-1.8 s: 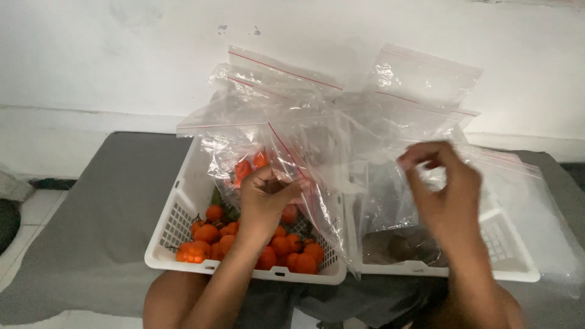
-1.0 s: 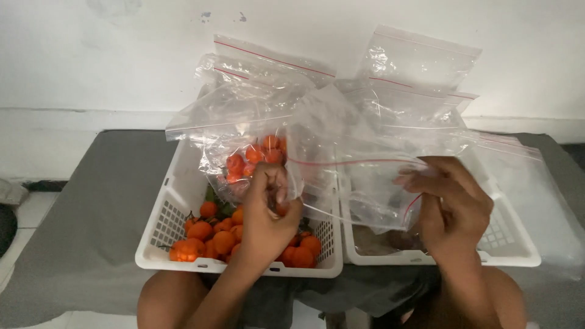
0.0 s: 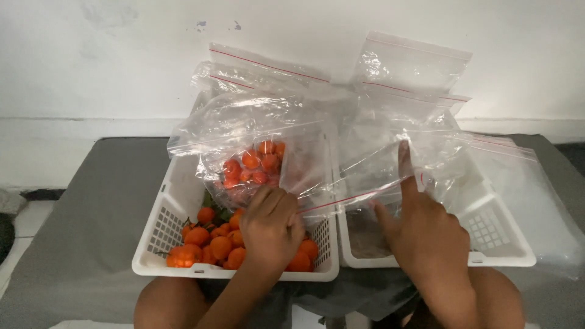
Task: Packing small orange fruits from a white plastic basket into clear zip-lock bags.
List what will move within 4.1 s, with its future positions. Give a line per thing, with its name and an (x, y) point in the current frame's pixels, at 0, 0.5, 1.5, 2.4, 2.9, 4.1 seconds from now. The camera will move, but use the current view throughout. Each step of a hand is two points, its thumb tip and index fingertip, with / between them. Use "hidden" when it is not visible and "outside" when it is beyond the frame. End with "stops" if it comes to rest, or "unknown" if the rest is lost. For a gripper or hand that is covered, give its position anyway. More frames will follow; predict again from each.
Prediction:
clear zip-lock bag with red seal: (352, 160) (396, 212) (414, 197) (314, 142) (305, 158) (315, 157)
left hand: (282, 211)/(289, 224) (387, 288)/(368, 303) (358, 252)/(361, 234) (250, 206)/(253, 168) (263, 197)/(270, 193) (280, 192)/(262, 190)
right hand: (372, 205)/(404, 149) (358, 188)/(356, 150) (377, 178)/(398, 158) (354, 189)/(353, 179) (378, 193)/(371, 196) (379, 192)/(383, 170)

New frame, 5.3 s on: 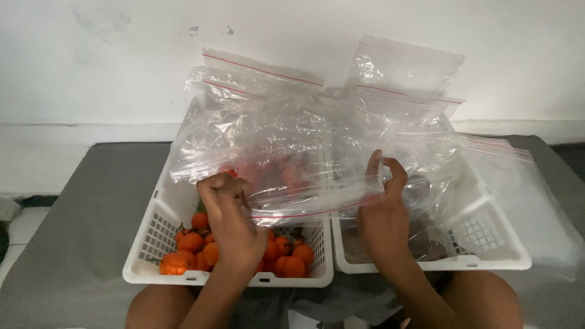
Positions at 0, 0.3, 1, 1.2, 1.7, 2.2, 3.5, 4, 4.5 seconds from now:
clear zip-lock bag with red seal: (309, 164) (313, 166) (326, 167) (324, 175) (322, 182) (310, 178) (315, 182) (317, 185) (306, 180)
left hand: (254, 191)/(249, 192) (252, 194)/(252, 192) (273, 188)/(271, 191) (258, 211)/(274, 187) (279, 227)/(284, 204) (252, 204)/(233, 179) (247, 218)/(242, 171) (254, 214)/(263, 193) (231, 194)/(230, 174)
right hand: (369, 204)/(377, 150) (368, 199)/(383, 148) (373, 191)/(376, 161) (375, 196)/(378, 175) (385, 203)/(386, 161) (381, 196)/(369, 176) (390, 197)/(388, 156) (376, 202)/(377, 183) (386, 186)/(376, 175)

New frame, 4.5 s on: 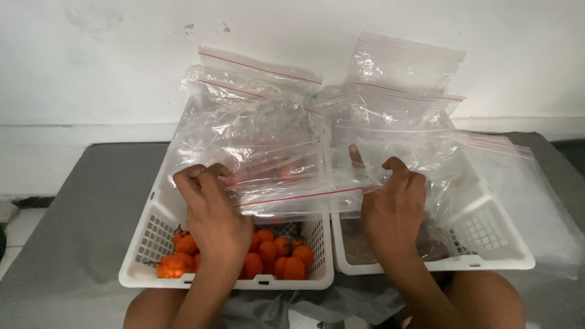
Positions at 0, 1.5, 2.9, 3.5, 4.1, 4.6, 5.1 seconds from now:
clear zip-lock bag with red seal: (303, 181) (331, 192) (318, 178) (310, 177) (234, 160) (233, 166) (204, 135)
left hand: (227, 196)/(225, 177) (245, 223)/(241, 172) (235, 209)/(242, 164) (228, 200)/(236, 199) (161, 200)/(145, 163) (148, 173)/(129, 141) (117, 181)/(95, 175)
right hand: (385, 186)/(376, 175) (422, 212)/(405, 222) (386, 176)/(388, 146) (384, 176)/(367, 144) (336, 240)/(323, 236) (266, 228)/(247, 204) (232, 191)/(226, 162)

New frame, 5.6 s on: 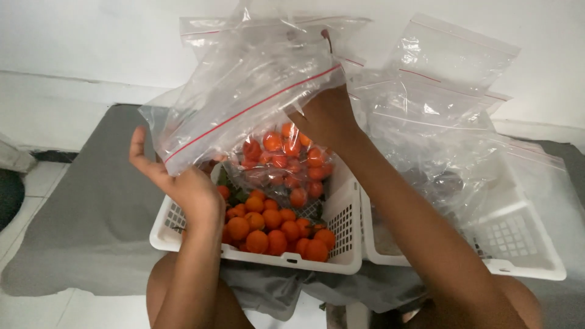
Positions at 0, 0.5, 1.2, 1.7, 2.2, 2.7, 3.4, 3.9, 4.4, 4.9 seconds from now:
clear zip-lock bag with red seal: (245, 102) (267, 122) (222, 105) (268, 122) (253, 118) (282, 124) (296, 125) (307, 118) (291, 136) (270, 144)
zip-lock bag filled with orange fruits: (279, 123) (278, 102) (271, 110) (284, 97) stops
small orange fruit: hidden hidden hidden hidden (295, 150) (317, 137) (320, 119) (326, 108) (312, 135) (313, 156)
left hand: (184, 152)/(140, 131) (174, 141)/(150, 131) (168, 159)/(122, 137) (202, 164)/(162, 119) (208, 167)/(176, 119) (238, 176)/(239, 119) (258, 159)/(268, 115) (291, 173)/(319, 135) (256, 158)/(260, 116) (210, 171)/(188, 117)
right hand: (282, 102)/(283, 69) (337, 42)/(317, 31) (303, 87)/(289, 67) (269, 217)/(259, 204) (297, 158)/(286, 126) (321, 132)/(310, 94) (326, 119)/(320, 104) (323, 124)/(329, 122) (320, 137)/(323, 131) (335, 131)/(316, 135)

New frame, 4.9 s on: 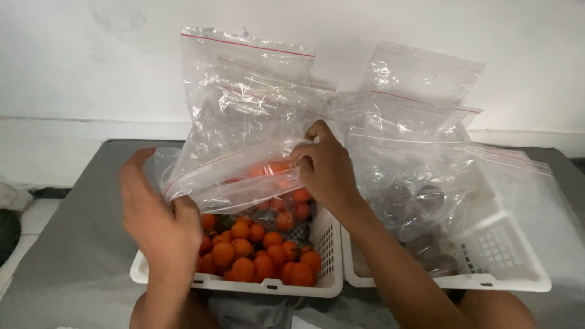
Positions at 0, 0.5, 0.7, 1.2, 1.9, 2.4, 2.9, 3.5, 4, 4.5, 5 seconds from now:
clear zip-lock bag with red seal: (239, 174) (242, 182) (241, 186) (226, 188) (237, 187) (235, 191) (233, 198) (235, 189) (242, 186) (248, 186) (247, 181)
small orange fruit: (282, 182) (278, 204) (272, 208) (254, 215) (251, 216) (251, 219) hidden hidden hidden hidden hidden
small orange fruit: (290, 249) (290, 249) (290, 249) (290, 249) (271, 240) (248, 176) (249, 200) hidden hidden hidden hidden
small orange fruit: (241, 248) (241, 248) (241, 248) (241, 248) (241, 248) (241, 248) (241, 248) (241, 248) (235, 241) (228, 233) (219, 223)
left hand: (177, 204)/(153, 155) (177, 197)/(195, 176) (173, 199)/(184, 183) (154, 196)/(167, 182) (164, 191)/(174, 179) (183, 191)/(185, 172) (175, 191)/(178, 177) (178, 195)/(181, 173) (178, 188)/(181, 177) (185, 187)/(188, 174) (185, 185)/(188, 176)
right hand: (306, 156)/(288, 160) (303, 167)/(285, 168) (300, 178)/(281, 168) (289, 208)/(274, 221) (278, 253)/(269, 248) (262, 186)/(251, 188) (274, 204)/(267, 200) (283, 171)/(265, 163) (243, 244)/(236, 253) (243, 261)/(215, 250) (228, 222)/(213, 221)

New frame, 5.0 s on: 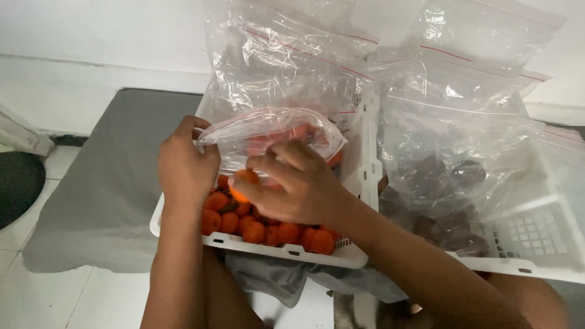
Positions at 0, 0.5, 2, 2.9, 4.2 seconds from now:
clear zip-lock bag with red seal: (271, 142) (257, 153) (272, 151) (253, 147) (272, 144)
small orange fruit: (243, 186) (267, 162) hidden hidden hidden
small orange fruit: hidden (286, 232) (286, 231) (257, 144) hidden
left hand: (206, 142)/(209, 131) (201, 146)/(208, 132) (196, 143)/(207, 130) stops
right hand: (252, 185)/(238, 183) (301, 140)/(299, 144) (288, 225)/(278, 239) (279, 141)/(276, 146) (250, 206)/(259, 210)

